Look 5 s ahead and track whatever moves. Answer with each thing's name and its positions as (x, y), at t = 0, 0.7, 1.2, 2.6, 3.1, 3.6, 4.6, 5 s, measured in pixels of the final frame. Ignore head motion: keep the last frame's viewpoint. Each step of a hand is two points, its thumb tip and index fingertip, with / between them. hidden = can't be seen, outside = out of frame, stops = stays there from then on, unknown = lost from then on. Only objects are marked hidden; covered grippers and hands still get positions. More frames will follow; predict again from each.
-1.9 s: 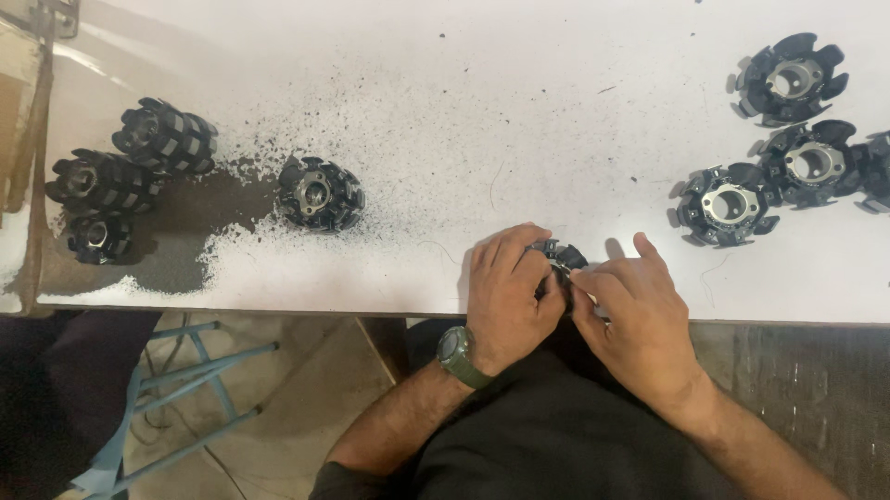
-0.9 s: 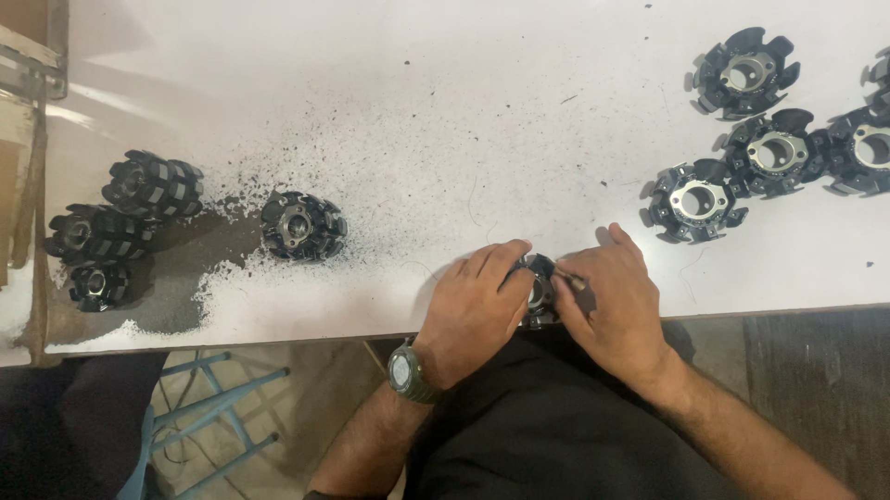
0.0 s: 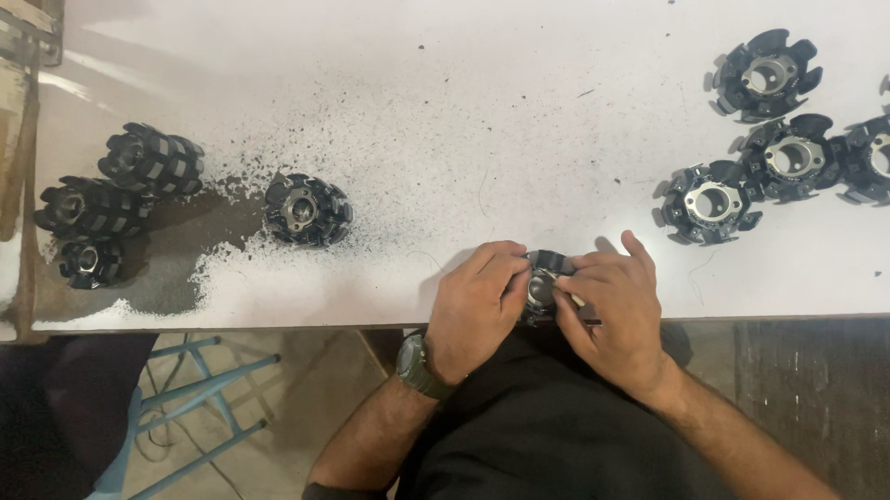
small knife with pale handle: (570, 296) (568, 297) (594, 264) (586, 298) (579, 293) (576, 292) (581, 275) (577, 271)
black stator core with metal hub: (544, 286) (544, 286) (556, 261) (643, 80) stops
black stator core with metal hub: (303, 208) (303, 208) (303, 208) (547, 280) (544, 278) (548, 278) (541, 280) (536, 278)
left hand: (526, 274)/(524, 264) (521, 286)/(516, 279) (512, 287)/(510, 277) (547, 287)/(543, 269) (551, 291)/(548, 280) (544, 282)/(538, 275) (534, 276)/(529, 251) (522, 270)/(524, 258)
right hand: (557, 294)/(563, 281) (560, 295)/(565, 284) (581, 256)/(584, 246) (574, 296)/(580, 280) (570, 293)/(574, 275) (572, 296)/(575, 281) (569, 278)/(576, 263) (565, 278)/(571, 259)

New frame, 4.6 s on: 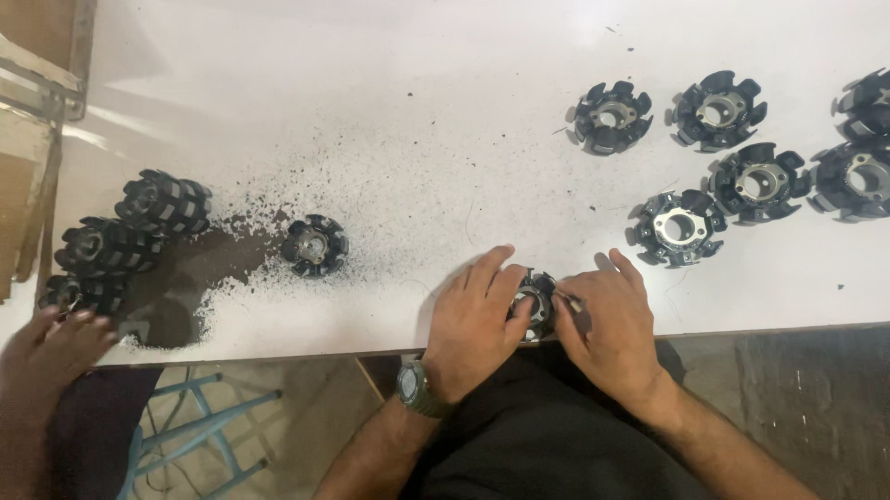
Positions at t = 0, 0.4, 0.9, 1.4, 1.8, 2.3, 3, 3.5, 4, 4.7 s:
small knife with pale handle: (569, 299) (565, 295) (562, 314) (561, 318) (568, 318) (606, 297) (668, 214) (546, 287) (550, 291) (546, 307)
black stator core with metal hub: (530, 304) (525, 303) (535, 307) (535, 305) (540, 304) (573, 294) (638, 220) stops
black stator core with metal hub: (314, 246) (314, 246) (314, 246) (314, 246) (314, 246) (314, 246) (483, 272) (505, 293) (506, 293) (508, 300)
black stator core with metal hub: (677, 228) (677, 228) (677, 228) (677, 228) (677, 228) (677, 228) (705, 176) (696, 176) stops
black stator core with metal hub: (759, 183) (759, 183) (759, 183) (759, 183) (759, 183) (759, 183) (791, 156) stops
left hand: (523, 301)/(518, 277) (512, 295)/(514, 284) (521, 296)/(520, 283) (517, 306)/(515, 298) (523, 309)/(518, 302) (488, 288)/(461, 262) (517, 297)/(477, 203) (504, 279)/(495, 282) (515, 301)/(502, 281) (519, 312)/(513, 299)
right hand: (557, 302)/(562, 287) (555, 302)/(558, 284) (552, 314)/(555, 301) (552, 318)/(556, 305) (554, 312)/(557, 305) (595, 295)/(598, 284) (659, 219)/(668, 205) (545, 295)/(546, 279) (544, 295)/(546, 280) (542, 312)/(540, 295)

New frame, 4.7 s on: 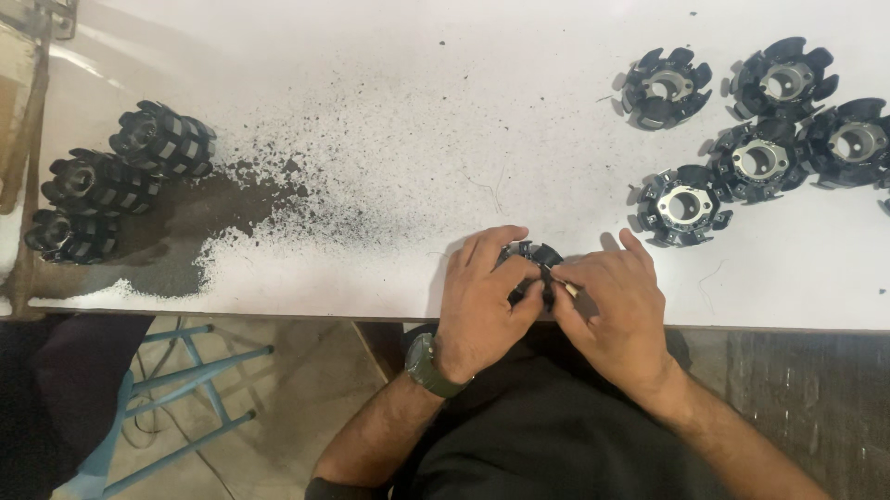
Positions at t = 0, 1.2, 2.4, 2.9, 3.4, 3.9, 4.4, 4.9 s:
small knife with pale handle: (565, 285) (579, 273) (565, 289) (557, 283) (608, 239) (658, 197) (536, 310) (666, 264)
black stator core with metal hub: (528, 275) (526, 280) (537, 288) (541, 291) (774, 211) (792, 206) stops
black stator core with metal hub: (146, 133) (146, 133) (146, 133) (146, 133) (146, 133) (239, 142) (350, 231) (479, 263)
left hand: (535, 288)/(531, 274) (509, 270)/(499, 238) (515, 281)/(513, 269) (524, 289)/(524, 275) (281, 184)/(212, 161) (292, 153)/(200, 71) (380, 296)/(288, 163) (510, 294)/(478, 192)
right hand: (559, 289)/(561, 272) (571, 271)/(578, 260) (555, 288)/(558, 277) (557, 291)/(557, 282) (724, 252)/(735, 239) (655, 206)/(662, 190) (538, 321)/(534, 303) (669, 276)/(684, 257)

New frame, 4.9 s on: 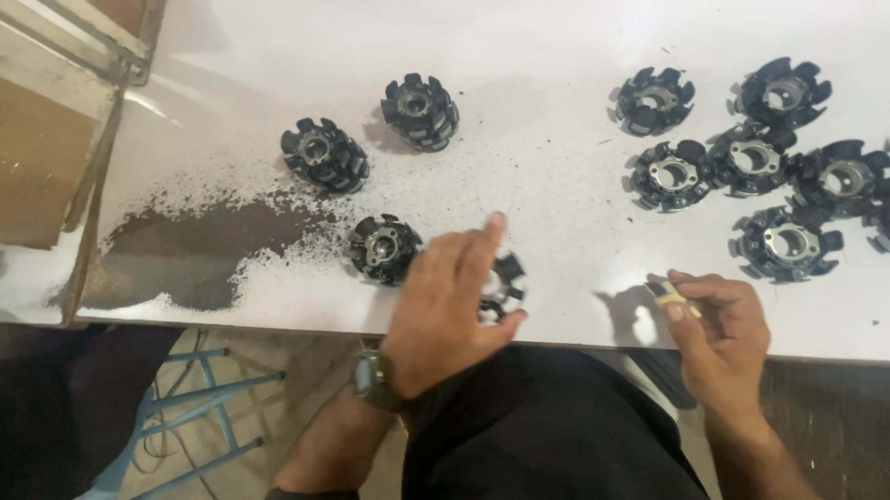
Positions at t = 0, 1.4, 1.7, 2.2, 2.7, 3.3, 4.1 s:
small knife with pale handle: (669, 296) (582, 320) (583, 318) (576, 307) (588, 305) (587, 298) (587, 306)
black stator core with metal hub: (489, 286) (550, 303) (551, 300) (551, 297) (548, 302) (552, 306) (551, 312)
left hand: (518, 318)/(491, 222) (556, 315)/(552, 302) (553, 306)/(545, 300) (548, 300)/(543, 295) (548, 300)/(544, 278) (550, 311)/(558, 290) (546, 293)/(545, 277)
right hand: (672, 307)/(686, 289) (576, 320)/(580, 304) (576, 319)/(580, 303) (575, 314)/(574, 299) (580, 302)/(586, 292) (577, 302)/(582, 287) (576, 307)/(583, 296)

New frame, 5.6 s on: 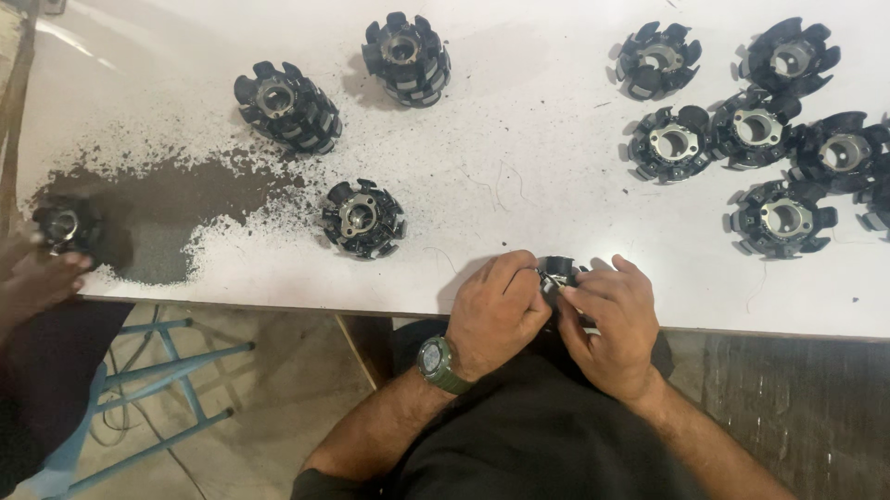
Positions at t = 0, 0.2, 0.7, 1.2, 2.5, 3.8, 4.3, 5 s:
small knife with pale handle: (562, 285) (564, 281) (717, 209) (658, 274) (576, 292) (581, 279) (569, 292) (555, 269)
black stator core with metal hub: (551, 286) (555, 283) (691, 214) (697, 209) stops
black stator core with metal hub: (360, 217) (360, 217) (364, 208) (539, 291) (545, 277) (544, 288) (544, 288) (551, 276)
left hand: (533, 289)/(531, 284) (537, 287)/(534, 280) (411, 216)/(318, 147) (545, 340)/(572, 233) (541, 284)/(534, 278) (535, 293)/(540, 275) (529, 273)/(528, 260) (530, 281)/(530, 269)
right hand: (561, 299)/(569, 290) (569, 295)/(572, 288) (706, 215)/(722, 216) (652, 279)/(674, 270) (565, 294)/(574, 277) (568, 279)/(576, 269) (557, 293)/(565, 279) (558, 286)/(564, 275)

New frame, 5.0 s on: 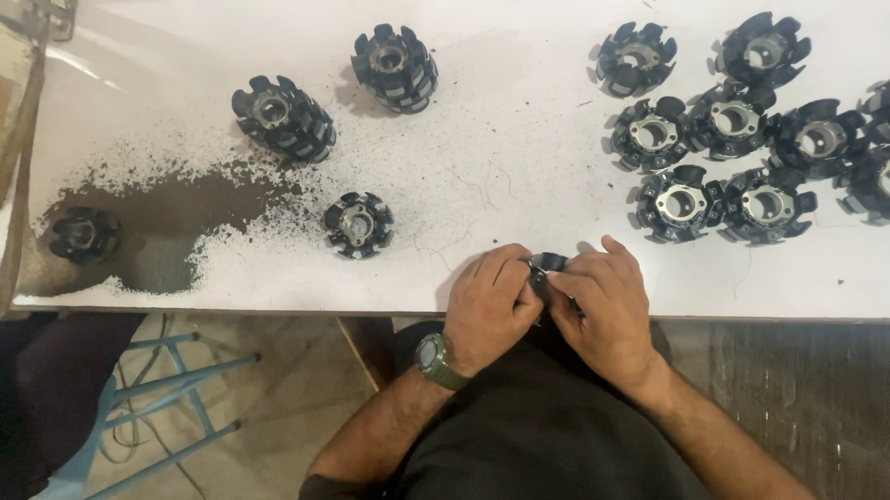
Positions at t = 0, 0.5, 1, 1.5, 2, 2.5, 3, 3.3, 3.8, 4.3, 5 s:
small knife with pale handle: (548, 275) (718, 204) (661, 283) (560, 290) (548, 295) (551, 298) (554, 294) (547, 290) (556, 283) (554, 273) (553, 294)
black stator core with metal hub: (680, 204) (744, 161) (743, 139) stops
black stator core with metal hub: (544, 282) (687, 213) (686, 200) stops
black stator core with metal hub: (359, 225) (359, 225) (506, 285) (517, 282) (516, 280) (517, 283) (522, 279) (522, 280) (516, 282) (517, 279) (526, 285)
black stator core with metal hub: (733, 119) (757, 93) (759, 70) stops
black stator core with metal hub: (762, 53) (790, 28) (792, 18) stops
left hand: (524, 287)/(523, 275) (357, 233)/(272, 197) (505, 318)/(528, 225) (523, 289)/(518, 272) (512, 286)/(511, 272) (518, 290)/(515, 279) (517, 282)/(511, 277) (516, 280)/(510, 280) (514, 278)/(504, 262) (508, 267)/(509, 246) (508, 273)/(509, 260)
right hand: (552, 291)/(556, 280) (709, 214)/(722, 220) (655, 285)/(675, 276) (552, 293)/(560, 280) (542, 302)/(545, 286) (542, 300)/(546, 282) (545, 294)/(550, 280) (545, 294)/(542, 281) (545, 281)/(551, 268) (545, 273)/(548, 262) (541, 294)/(548, 282)

